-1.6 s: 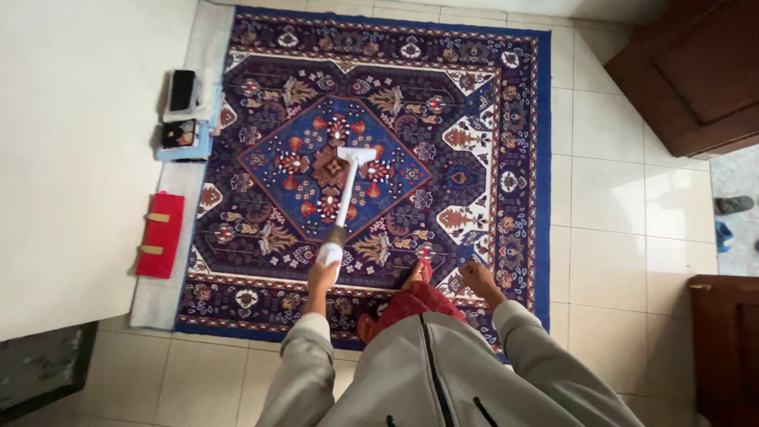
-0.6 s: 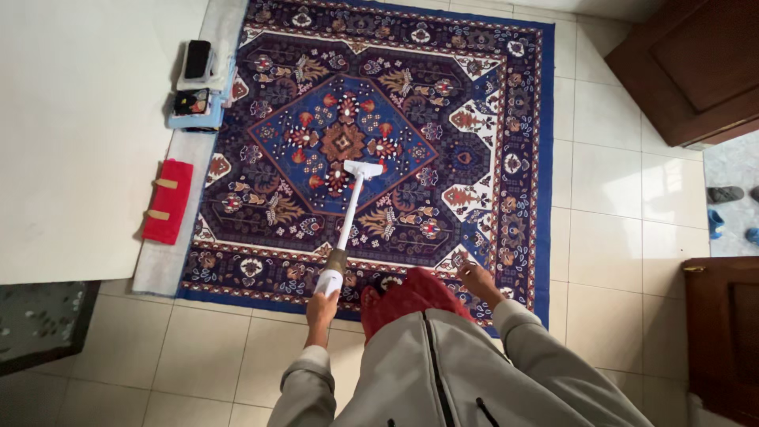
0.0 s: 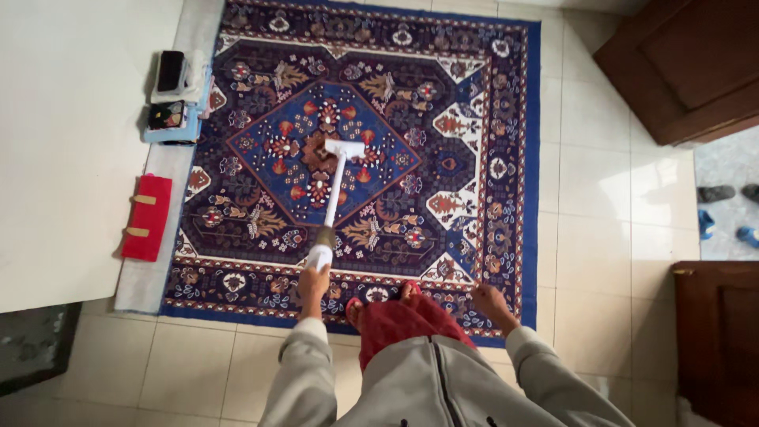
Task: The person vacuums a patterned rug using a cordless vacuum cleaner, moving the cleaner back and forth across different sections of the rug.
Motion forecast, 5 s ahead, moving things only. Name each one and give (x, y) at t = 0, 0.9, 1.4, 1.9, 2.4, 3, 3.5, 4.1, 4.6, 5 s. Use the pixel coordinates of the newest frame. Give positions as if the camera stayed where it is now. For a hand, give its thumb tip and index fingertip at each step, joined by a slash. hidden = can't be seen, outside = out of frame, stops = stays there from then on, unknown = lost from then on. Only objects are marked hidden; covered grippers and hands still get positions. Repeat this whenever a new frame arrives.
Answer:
white cordless stick vacuum: (332, 208) (333, 238) (326, 313) (316, 345) (324, 282) (323, 228) (323, 253) (323, 339) (318, 356) (318, 322)
left hand: (330, 258)/(316, 271) (331, 290)/(316, 302) (319, 379)/(305, 383) (313, 414)/(297, 420) (323, 345)/(309, 355) (327, 283)/(314, 296) (326, 315)/(313, 327) (323, 417)/(310, 426) outside (314, 391)/(306, 408)
right hand: (467, 286)/(472, 291) (451, 292)/(456, 302) (432, 340)/(438, 341) (434, 350)/(436, 349) (444, 339)/(447, 343) (438, 308)/(442, 314) (425, 319)/(430, 324) (423, 370)/(428, 375) (430, 372)/(434, 376) (438, 363)/(441, 369)

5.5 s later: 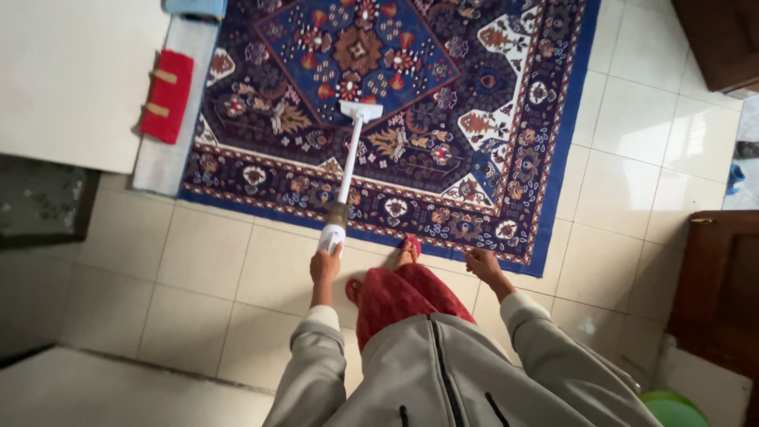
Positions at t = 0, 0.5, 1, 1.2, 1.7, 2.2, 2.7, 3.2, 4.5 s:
white cordless stick vacuum: (346, 179) (350, 209) (354, 274) (353, 299) (349, 325) (339, 300) (337, 245) (337, 207) (332, 135)
left hand: (344, 238)/(332, 253) (350, 267)/(335, 282) (352, 337)/(339, 346) (353, 363)/(340, 369) (346, 399)/(334, 402) (336, 371)/(324, 376) (333, 311)/(323, 321) (333, 267)/(320, 276) (321, 198)/(310, 211)
right hand: (459, 249)/(460, 255) (452, 260)/(455, 269) (448, 322)/(450, 323) (448, 335)/(451, 336) (450, 339)/(452, 337) (448, 330)/(451, 330) (448, 294)/(450, 294) (447, 251)/(450, 257) (449, 183)/(449, 188)

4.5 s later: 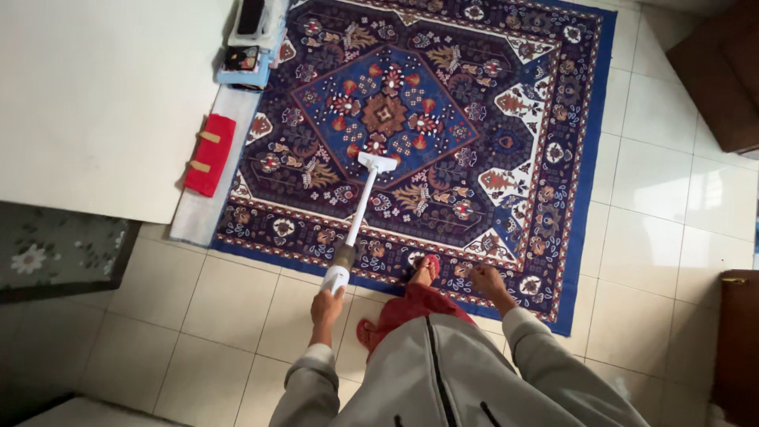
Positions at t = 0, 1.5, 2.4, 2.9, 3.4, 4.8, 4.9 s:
white cordless stick vacuum: (357, 222) (335, 162) (357, 69) (359, 78) (350, 90) (357, 16) (353, 21)
left hand: (346, 281)/(334, 293) (318, 214)/(307, 227) (349, 114)/(335, 127) (349, 124)/(335, 135) (338, 140)/(325, 146) (346, 59)/(333, 71) (339, 64)/(327, 71)
right hand: (466, 267)/(466, 271) (443, 195)/(445, 205) (456, 121)/(456, 129) (452, 120)/(453, 127) (447, 120)/(448, 130) (450, 55)/(453, 65) (447, 51)/(450, 62)

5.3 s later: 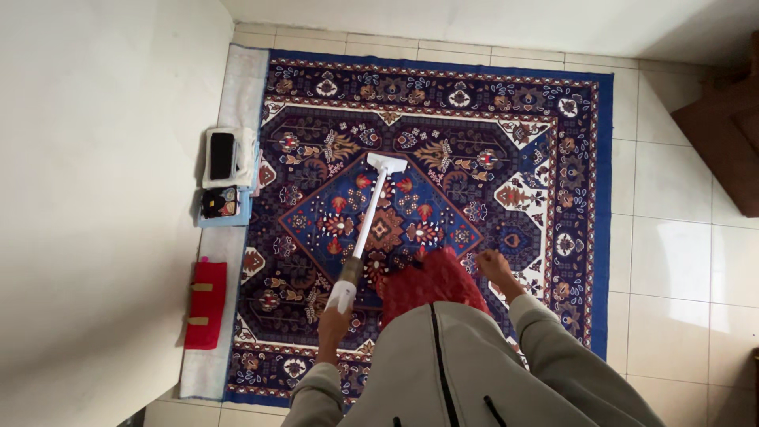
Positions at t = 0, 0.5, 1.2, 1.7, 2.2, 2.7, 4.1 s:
white cordless stick vacuum: (364, 234) (368, 184) (378, 126) (376, 150) (365, 212) (353, 224) (348, 124)
left hand: (353, 301)/(338, 295) (363, 244)/(348, 252) (376, 182)/(361, 192) (371, 202)/(354, 212) (357, 273)/(343, 278) (351, 290)/(337, 291) (345, 177)/(330, 189)
right hand: (473, 251)/(472, 256) (477, 223)/(478, 229) (487, 194)/(487, 200) (478, 210)/(481, 215) (461, 246)/(462, 253) (463, 263)/(463, 269) (468, 220)/(466, 227)

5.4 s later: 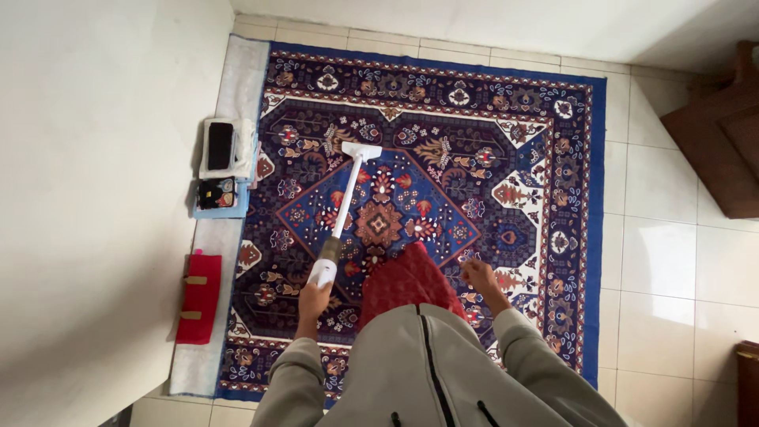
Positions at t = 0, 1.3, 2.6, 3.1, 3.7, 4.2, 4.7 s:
white cordless stick vacuum: (343, 215) (351, 190) (339, 253) (336, 213) (338, 224) (331, 288) (330, 337)
left hand: (335, 276)/(321, 281) (348, 246)/(334, 252) (338, 315)/(325, 318) (336, 271)/(320, 278) (341, 283)/(327, 285) (326, 351)/(312, 351) (325, 410)/(311, 400)
right hand: (459, 260)/(458, 265) (460, 252)/(460, 260) (468, 300)/(466, 304) (471, 291)/(467, 298) (465, 306)/(464, 315) (434, 343)/(432, 345) (447, 368)/(444, 373)

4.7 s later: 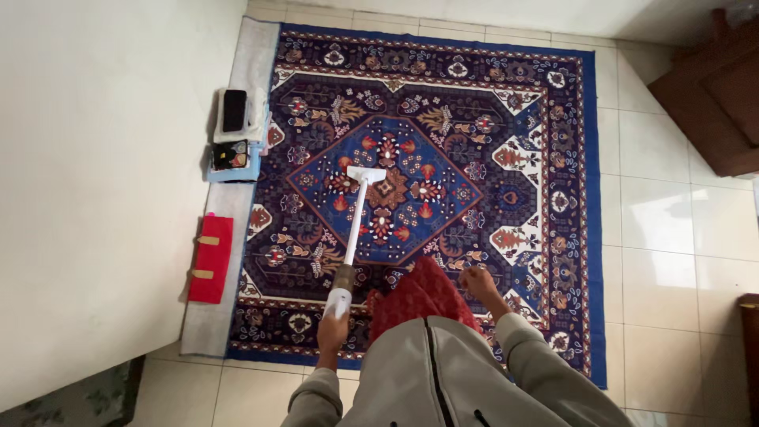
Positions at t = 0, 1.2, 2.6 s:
white cordless stick vacuum: (352, 243) (361, 176) (360, 269)
left hand: (350, 305)/(335, 302) (360, 225)/(345, 236) (357, 332)/(342, 338)
right hand: (460, 269)/(457, 275) (470, 258)/(471, 264) (445, 317)/(445, 319)

